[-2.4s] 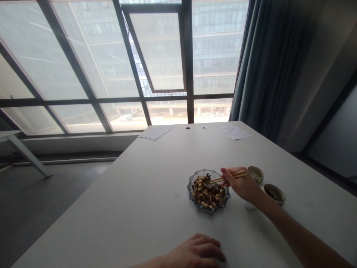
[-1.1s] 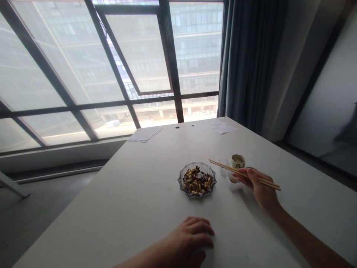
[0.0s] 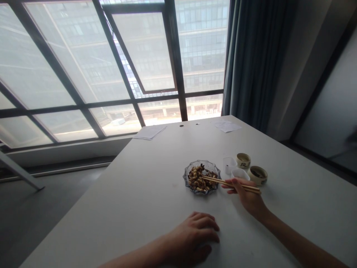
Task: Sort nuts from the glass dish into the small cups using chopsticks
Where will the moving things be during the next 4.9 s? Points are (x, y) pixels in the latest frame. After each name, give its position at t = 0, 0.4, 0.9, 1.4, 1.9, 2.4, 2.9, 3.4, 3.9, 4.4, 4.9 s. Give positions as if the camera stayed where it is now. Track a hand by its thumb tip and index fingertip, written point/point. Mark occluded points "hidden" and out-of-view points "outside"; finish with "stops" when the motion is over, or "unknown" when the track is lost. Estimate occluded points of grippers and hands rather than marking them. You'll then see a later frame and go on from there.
pair of wooden chopsticks: (230, 185) (229, 184) (243, 176) (263, 169) (248, 176) (229, 183) (230, 183) (244, 176) (260, 170) (253, 172) (240, 180)
small dark nut: hidden (204, 177) (210, 163) (229, 159) hidden hidden hidden hidden hidden hidden hidden
small dark nut: hidden hidden hidden hidden hidden hidden (206, 175) (211, 163) hidden hidden hidden
right hand: (231, 179)/(225, 182) (227, 179)/(222, 182) (243, 170)/(236, 172) (263, 161)/(256, 165) (248, 169)/(242, 172) (225, 177)/(223, 184) (228, 177)/(222, 180) (245, 168)/(238, 171) (260, 162)/(254, 165) (254, 165)/(248, 169) (238, 175)/(234, 179)

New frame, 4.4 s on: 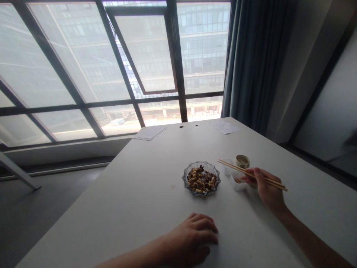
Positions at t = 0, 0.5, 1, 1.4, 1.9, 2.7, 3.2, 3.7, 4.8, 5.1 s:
pair of wooden chopsticks: (252, 174) (238, 182) (229, 183) (229, 185) (231, 183) (249, 174) (263, 172) (249, 177) (228, 184) (229, 183)
small dark nut: hidden hidden hidden hidden (204, 176) (217, 159) (228, 158) hidden hidden hidden
right hand: (253, 167)/(247, 171) (237, 177)/(233, 180) (225, 179)/(222, 184) (224, 180)/(221, 185) (227, 178)/(224, 182) (248, 169)/(243, 171) (259, 165)/(255, 167) (247, 172)/(242, 173) (224, 180)/(221, 185) (224, 179)/(221, 183)

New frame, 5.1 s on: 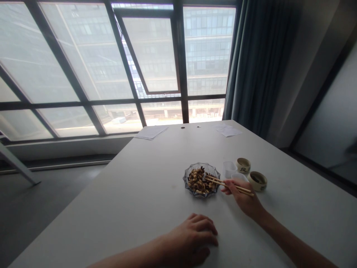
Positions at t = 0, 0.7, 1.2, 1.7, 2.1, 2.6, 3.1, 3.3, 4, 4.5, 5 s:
pair of wooden chopsticks: (229, 185) (232, 185) (262, 175) (258, 176) (238, 184) (229, 183) stops
small dark nut: hidden (207, 177) (229, 159) hidden hidden hidden hidden hidden hidden hidden hidden
right hand: (225, 181)/(222, 185) (230, 179)/(225, 182) (261, 167)/(255, 170) (257, 169)/(251, 171) (234, 179)/(231, 181) (226, 181)/(223, 186) (226, 182)/(224, 189) (224, 184)/(222, 191) (224, 186)/(220, 189) stops

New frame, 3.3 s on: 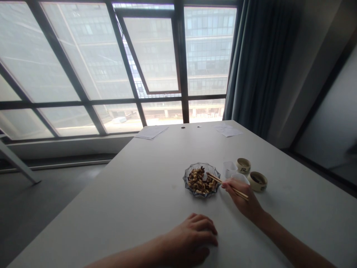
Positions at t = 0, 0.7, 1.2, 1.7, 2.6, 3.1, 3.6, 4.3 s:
pair of wooden chopsticks: (228, 185) (228, 186) (229, 186) (228, 185) (227, 185) (262, 174) (286, 177) (233, 185)
small brown nut: hidden hidden hidden hidden (205, 175) (222, 159) hidden hidden
right hand: (224, 185)/(223, 191) (224, 186)/(220, 189) (225, 184)/(222, 187) (224, 184)/(221, 188) (224, 183)/(218, 184) (257, 167)/(252, 168) (278, 165)/(273, 170) (232, 180)/(226, 184)

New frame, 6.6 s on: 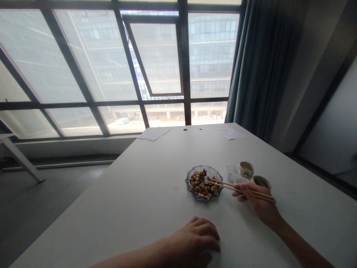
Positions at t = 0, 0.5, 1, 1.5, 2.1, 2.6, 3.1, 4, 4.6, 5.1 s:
pair of wooden chopsticks: (242, 189) (233, 189) (249, 183) (268, 180) (267, 180) (267, 181) (249, 188) (230, 180) (270, 176) (285, 180)
small reddish-brown nut: hidden (206, 183) (214, 168) (232, 164) (232, 165) hidden hidden hidden hidden hidden
dark oblong nut: hidden hidden hidden hidden hidden hidden hidden (209, 179) (225, 162) (237, 163)
right hand: (240, 185)/(235, 187) (232, 183)/(226, 188) (250, 175)/(242, 179) (271, 170)/(261, 175) (270, 171)/(260, 175) (267, 172)/(259, 175) (247, 180)/(240, 183) (227, 173)/(226, 184) (272, 166)/(260, 172) (288, 168)/(275, 174)

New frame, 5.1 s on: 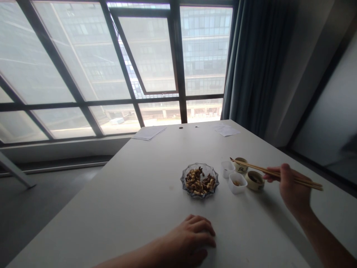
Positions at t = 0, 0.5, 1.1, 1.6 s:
pair of wooden chopsticks: (277, 174) (267, 175) (245, 181) (226, 185)
dark oblong nut: (231, 159) (228, 169) hidden hidden
right hand: (280, 163)/(268, 169) (266, 165)/(259, 170) (244, 176)/(238, 179) (223, 185)/(220, 186)

